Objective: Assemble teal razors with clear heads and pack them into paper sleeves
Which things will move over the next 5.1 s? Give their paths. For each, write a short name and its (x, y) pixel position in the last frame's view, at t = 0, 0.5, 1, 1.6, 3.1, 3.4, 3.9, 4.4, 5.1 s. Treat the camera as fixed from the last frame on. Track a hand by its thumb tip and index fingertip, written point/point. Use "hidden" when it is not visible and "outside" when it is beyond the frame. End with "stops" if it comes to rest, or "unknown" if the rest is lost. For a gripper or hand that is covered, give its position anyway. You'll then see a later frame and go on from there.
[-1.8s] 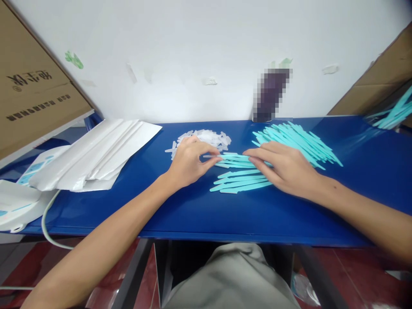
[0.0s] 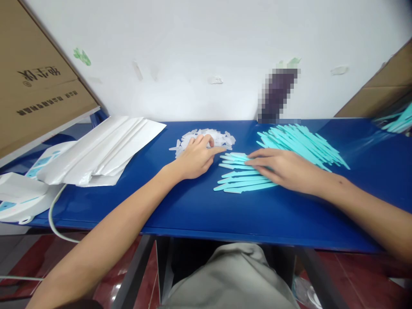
teal razor: hidden hidden (247, 174) (250, 179) (249, 152) (250, 153) (245, 154) hidden hidden
clear razor head: hidden hidden hidden (212, 160) (227, 148) (230, 151) (227, 152) hidden hidden
left hand: (212, 155)/(225, 151) (214, 157)/(223, 150) (209, 155)/(213, 156) (209, 159)/(207, 160) (222, 150)/(224, 148) (226, 152)/(229, 151) (219, 153)/(227, 141) (213, 156)/(216, 152) (212, 151)/(211, 150)
right hand: (256, 165)/(245, 166) (259, 167)/(246, 169) (253, 172)/(247, 171) (256, 179)/(259, 182) (257, 157)/(247, 155) (259, 157)/(248, 155) (257, 160)/(246, 153) (252, 186)/(243, 181) (254, 185)/(256, 187)

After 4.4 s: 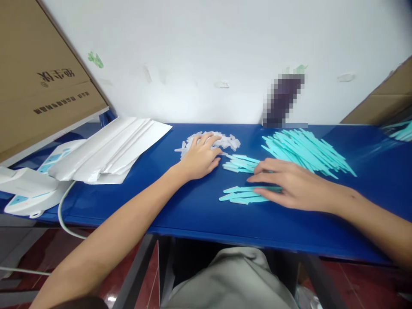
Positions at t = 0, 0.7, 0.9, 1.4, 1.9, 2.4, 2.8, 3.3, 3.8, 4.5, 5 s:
teal razor: (248, 189) (251, 189) (253, 188) (254, 183) (257, 157) (255, 157) (252, 159) hidden hidden hidden hidden
teal razor: hidden (252, 199) (252, 199) (252, 199) (252, 199) (252, 199) (252, 199) (252, 199) (253, 194) (257, 156) (254, 158)
clear razor head: hidden hidden hidden (218, 142) (228, 146) (233, 155) hidden hidden hidden hidden hidden
clear razor head: hidden hidden hidden hidden hidden hidden hidden (222, 155) (220, 161) (233, 155) (234, 156)
left hand: (218, 158)/(221, 154) (217, 153)/(217, 153) (220, 149)/(229, 138) (225, 145)/(225, 143) (230, 150)/(229, 146) (235, 158)/(237, 157) (220, 152)/(227, 142) (216, 157)/(221, 152) (219, 161)/(216, 161) (228, 157)/(230, 155) (234, 159)/(237, 159)
right hand: (257, 190)/(248, 184) (259, 189)/(261, 191) (260, 188)/(261, 189) (262, 181)/(261, 182) (266, 162)/(260, 159) (267, 161)/(261, 157) (262, 162)/(256, 161) (258, 180)/(250, 175) (260, 191)/(261, 195) (269, 161)/(258, 156) (264, 164)/(253, 157)

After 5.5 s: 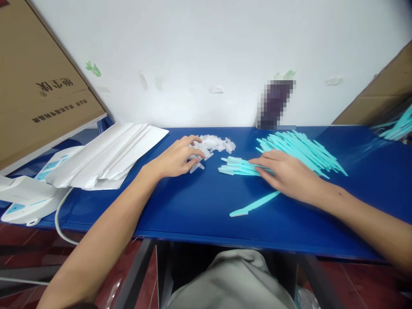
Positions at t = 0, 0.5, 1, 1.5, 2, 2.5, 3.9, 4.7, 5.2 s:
bundle of capped teal razors: (242, 167) (242, 167) (242, 167) (242, 167) (242, 167) (243, 167) (241, 184) (227, 159) (238, 167)
teal razor: (256, 204) (256, 204) (250, 195) (259, 161) (250, 159) hidden hidden hidden hidden
clear razor head: hidden hidden (224, 159) (219, 152) (226, 158) hidden hidden hidden hidden
left hand: (200, 159)/(204, 160) (206, 162)/(205, 165) (218, 160)/(220, 160) (213, 152)/(224, 141) (225, 162)/(226, 159) (235, 172)/(236, 165) (237, 192)/(228, 180) (218, 108)/(243, 124) (314, 81)/(291, 143)
right hand: (257, 167)/(249, 164) (255, 194)/(250, 191) (253, 198)/(260, 198) (262, 166)/(262, 167) (263, 163)/(255, 162) (257, 170)/(251, 169) (248, 193)/(239, 186) (222, 175)/(224, 171) (214, 158)/(231, 169)

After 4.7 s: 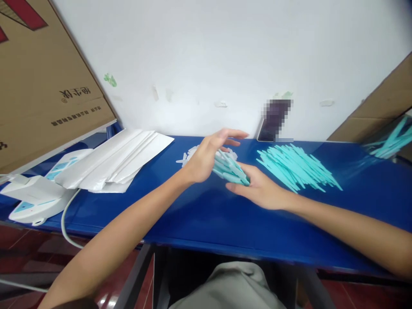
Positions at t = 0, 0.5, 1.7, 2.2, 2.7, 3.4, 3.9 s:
bundle of capped teal razors: (232, 169) (241, 177) (235, 164) (232, 167) (214, 157) (220, 167) hidden
white paper sleeve: (100, 160) (100, 160) hidden (97, 134) (173, 134) (161, 158) (198, 171)
left hand: (226, 126)/(247, 139) (306, 113)/(289, 159) unknown
right hand: (227, 184)/(228, 180) (220, 168)/(235, 179) (215, 178)/(231, 184) (217, 179)/(235, 183) (223, 165)/(223, 166) (243, 159)/(236, 162) unknown

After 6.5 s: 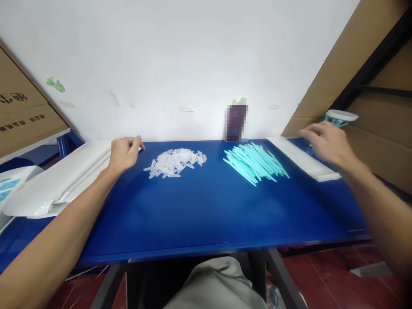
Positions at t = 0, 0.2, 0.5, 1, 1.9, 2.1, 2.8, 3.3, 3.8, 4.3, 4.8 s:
bunch of teal razor handles: hidden hidden hidden (256, 164) (210, 195) (208, 198) (205, 196) (204, 197) (205, 201) stops
left hand: (140, 138)/(142, 150) (145, 149)/(143, 162) (147, 149)/(150, 148) (151, 153)/(156, 153) (181, 173)/(180, 173) (199, 206)/(206, 176) (197, 205)/(205, 177) (202, 218)/(207, 177) (196, 192)/(203, 176) (196, 194)/(202, 177) (197, 196)/(202, 177)
right hand: (283, 133)/(284, 141) (247, 144)/(253, 148) (243, 162)/(252, 157) (248, 159)/(247, 154) (219, 196)/(201, 188) (223, 201)/(200, 188) (214, 201)/(199, 186) (211, 206)/(197, 188) (213, 209)/(204, 201) (213, 212)/(202, 200) (214, 209)/(205, 198)

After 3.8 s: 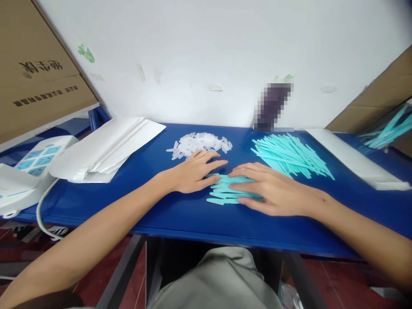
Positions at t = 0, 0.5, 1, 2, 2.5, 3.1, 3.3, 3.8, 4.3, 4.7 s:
bunch of teal razor handles: (230, 191) (231, 191) (232, 193) (233, 196) (234, 196) (232, 198) (233, 199) (234, 198) (235, 199) (247, 196)
left hand: (221, 180)/(228, 164) (221, 182)/(227, 165) (222, 184)/(227, 165) (218, 172)/(225, 162) (219, 178)/(225, 162) (219, 173)/(225, 161) (220, 173)/(224, 161) (218, 172)/(223, 160) (227, 183)/(219, 180) (241, 216)/(243, 203)
right hand: (240, 201)/(229, 190) (240, 204)/(226, 189) (241, 200)/(229, 187) (240, 197)/(230, 183) (240, 192)/(231, 181) (239, 206)/(220, 178) (238, 195)/(221, 175) (238, 192)/(224, 182) (239, 188)/(229, 179) (257, 163)/(251, 158)

